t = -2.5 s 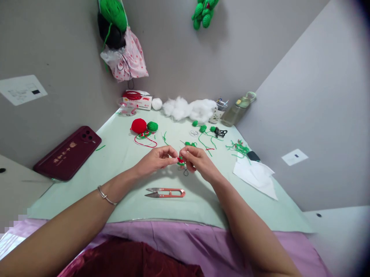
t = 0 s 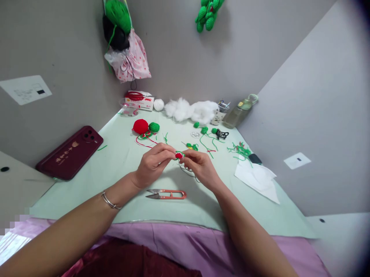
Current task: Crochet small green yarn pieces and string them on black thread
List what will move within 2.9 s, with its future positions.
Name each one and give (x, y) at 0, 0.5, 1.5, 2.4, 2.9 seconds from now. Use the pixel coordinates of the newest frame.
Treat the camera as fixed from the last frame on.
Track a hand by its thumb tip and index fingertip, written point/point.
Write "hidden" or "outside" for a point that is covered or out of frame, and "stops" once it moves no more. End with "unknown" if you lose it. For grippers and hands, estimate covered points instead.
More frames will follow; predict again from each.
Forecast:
left hand: (172, 157)/(178, 160) (173, 153)/(174, 150) (175, 151)/(175, 150) (176, 153)/(176, 155) (178, 155)/(177, 155)
right hand: (180, 157)/(179, 161) (183, 155)/(181, 155) (187, 154)/(181, 155) (189, 154)/(184, 156) (186, 154)/(185, 157)

